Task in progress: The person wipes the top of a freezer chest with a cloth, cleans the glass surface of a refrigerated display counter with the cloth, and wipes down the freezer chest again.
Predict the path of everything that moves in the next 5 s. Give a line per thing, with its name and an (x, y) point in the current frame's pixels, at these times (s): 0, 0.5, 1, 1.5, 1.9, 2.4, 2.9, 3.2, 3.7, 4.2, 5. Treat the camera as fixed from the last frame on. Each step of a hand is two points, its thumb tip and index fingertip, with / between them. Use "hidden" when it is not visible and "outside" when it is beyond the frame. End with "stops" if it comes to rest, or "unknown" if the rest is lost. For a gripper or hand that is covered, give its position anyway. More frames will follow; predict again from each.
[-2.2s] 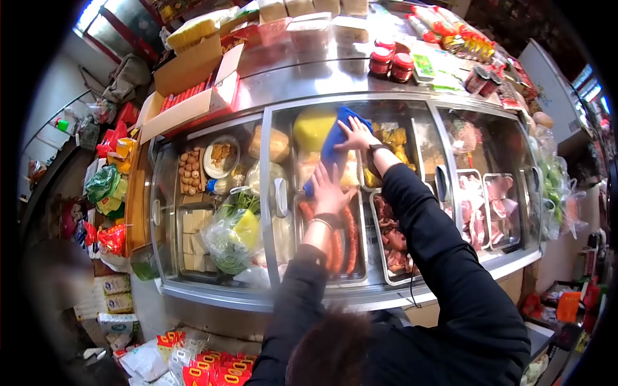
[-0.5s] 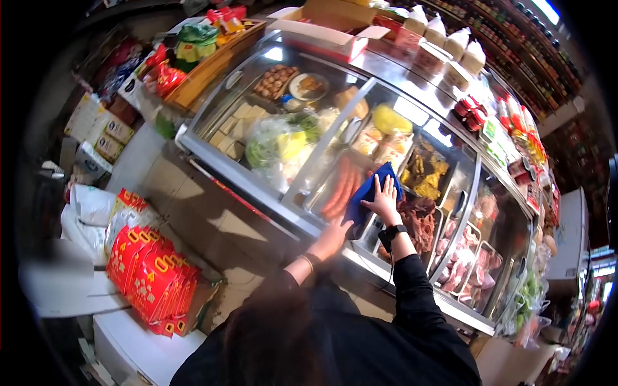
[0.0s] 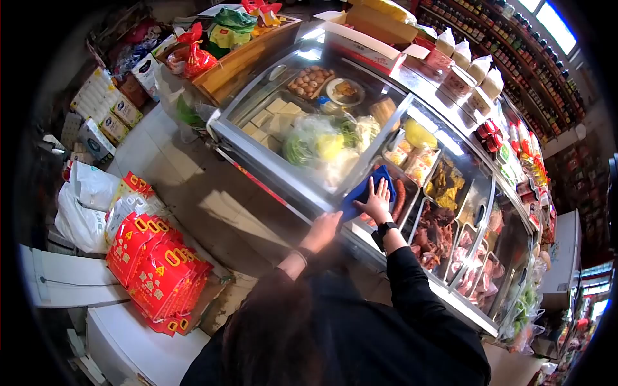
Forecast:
blue cloth: (364, 194) (330, 188) (278, 150) (250, 119) (236, 101) (287, 124) (314, 138) (294, 100) (284, 93) (329, 120) (376, 89)
left hand: (333, 225)/(340, 211) (296, 214)/(304, 204) (246, 173)/(255, 163) (230, 144)/(235, 135) (213, 116)/(219, 112) (254, 127)/(267, 125) (278, 122)/(287, 126) (255, 107)/(267, 105) (259, 117)/(262, 113) (309, 127)/(321, 115) (366, 96)/(370, 85)
right hand: (353, 203)/(373, 176) (325, 195)/(344, 175) (274, 157)/(285, 137) (246, 129)/(255, 109) (234, 110)/(244, 91) (285, 135)/(312, 130) (307, 148)/(339, 153) (291, 110)/(319, 99) (277, 104)/(300, 90) (322, 127)/(353, 127) (371, 91)/(395, 97)

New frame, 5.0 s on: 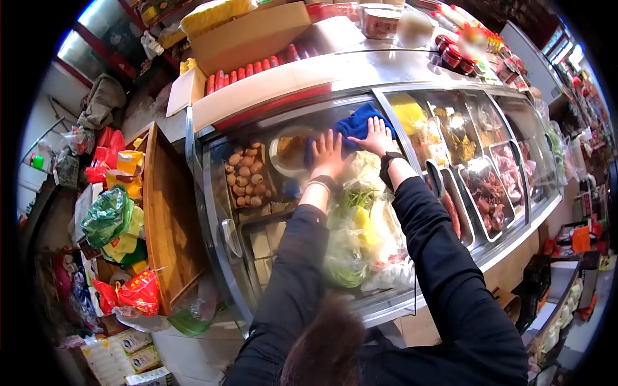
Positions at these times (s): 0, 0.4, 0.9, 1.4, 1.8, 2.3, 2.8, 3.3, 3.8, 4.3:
blue cloth: (350, 130) (273, 146) (244, 180) (277, 222) (298, 258) (310, 303) (363, 313) (404, 311) (456, 282) (507, 250)
left hand: (354, 155)/(339, 132) (289, 177)/(267, 157) (279, 208)/(247, 194) (308, 256)/(279, 234) (302, 296)/(295, 278) (300, 321)/(301, 307) (344, 318)/(351, 307) (389, 314)/(397, 303) (446, 296)/(455, 285) (503, 266)/(510, 255)
right hand: (348, 139)/(372, 116) (274, 154)/(287, 124) (249, 188)/(251, 157) (284, 227)/(280, 197) (303, 269)/(307, 243) (319, 318)/(318, 304) (374, 331)/(378, 324) (419, 320)/(424, 313) (470, 289)/(475, 282) (513, 260)/(517, 254)

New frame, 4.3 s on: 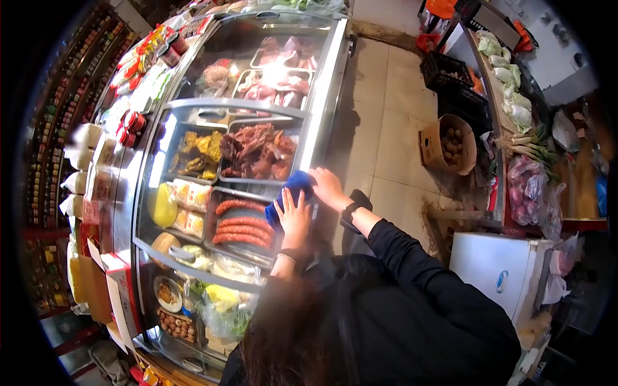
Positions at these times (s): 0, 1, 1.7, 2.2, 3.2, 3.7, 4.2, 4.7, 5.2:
blue cloth: (291, 192) (324, 77) (336, 29) (335, 26) (334, 53) (332, 111) (315, 186) (299, 268) (292, 319)
left hand: (309, 205)/(302, 188) (338, 88)/(329, 78) (350, 39)/(343, 31) (347, 26)/(342, 22) (342, 51)/(334, 50) (353, 113)/(351, 114) (344, 181)/(340, 183) (327, 257)/(321, 261) (318, 321)/(309, 321)
right hand: (313, 184)/(310, 174) (344, 76)/(340, 67) (351, 23)/(345, 18) (347, 22)/(339, 17) (339, 40)/(328, 39) (327, 99)/(313, 105) (307, 178)/(291, 190) (289, 260)/(277, 276) (286, 309)/(269, 320)

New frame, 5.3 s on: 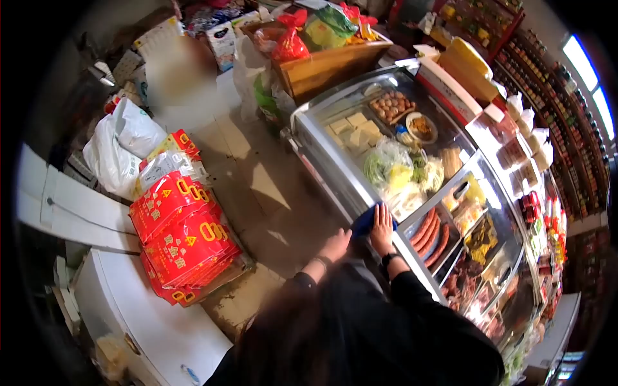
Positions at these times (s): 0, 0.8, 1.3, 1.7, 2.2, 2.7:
blue cloth: (365, 222) (299, 140) (299, 141) (315, 145) (333, 193) (361, 249)
left hand: (345, 241)/(348, 234) (286, 160)/(288, 153) (284, 149)/(292, 145) (296, 150)/(303, 151) (342, 178)/(348, 184) (377, 236)/(377, 241)
right hand: (374, 225)/(379, 205) (308, 141)/(307, 121) (304, 135)/(306, 118) (310, 147)/(321, 136) (335, 203)/(345, 200) (354, 274)/(364, 268)

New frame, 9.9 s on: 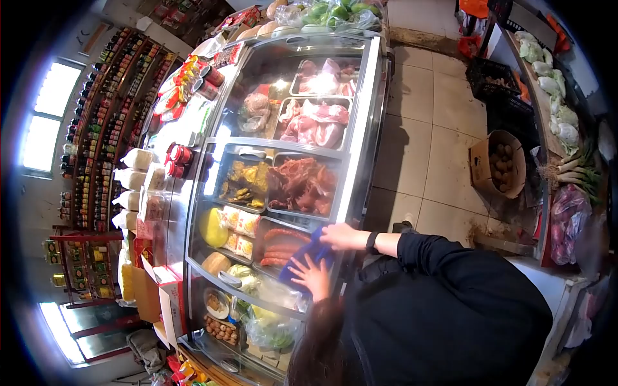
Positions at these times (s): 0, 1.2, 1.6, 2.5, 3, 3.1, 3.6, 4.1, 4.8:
blue cloth: (311, 258) (334, 132) (337, 100) (339, 61) (343, 57) (348, 63) (370, 74) (435, 35) (448, 1)
left hand: (322, 260)/(304, 254) (348, 127)/(331, 118) (354, 92)/(337, 83) unknown
right hand: (332, 245)/(326, 241) (354, 116)/(349, 108) (358, 85)/(353, 79) (354, 46)/(350, 43) (356, 49)/(352, 47) (360, 57)/(356, 55) (389, 70)/(382, 69) (442, 36)/(437, 33) (455, 2)/outside

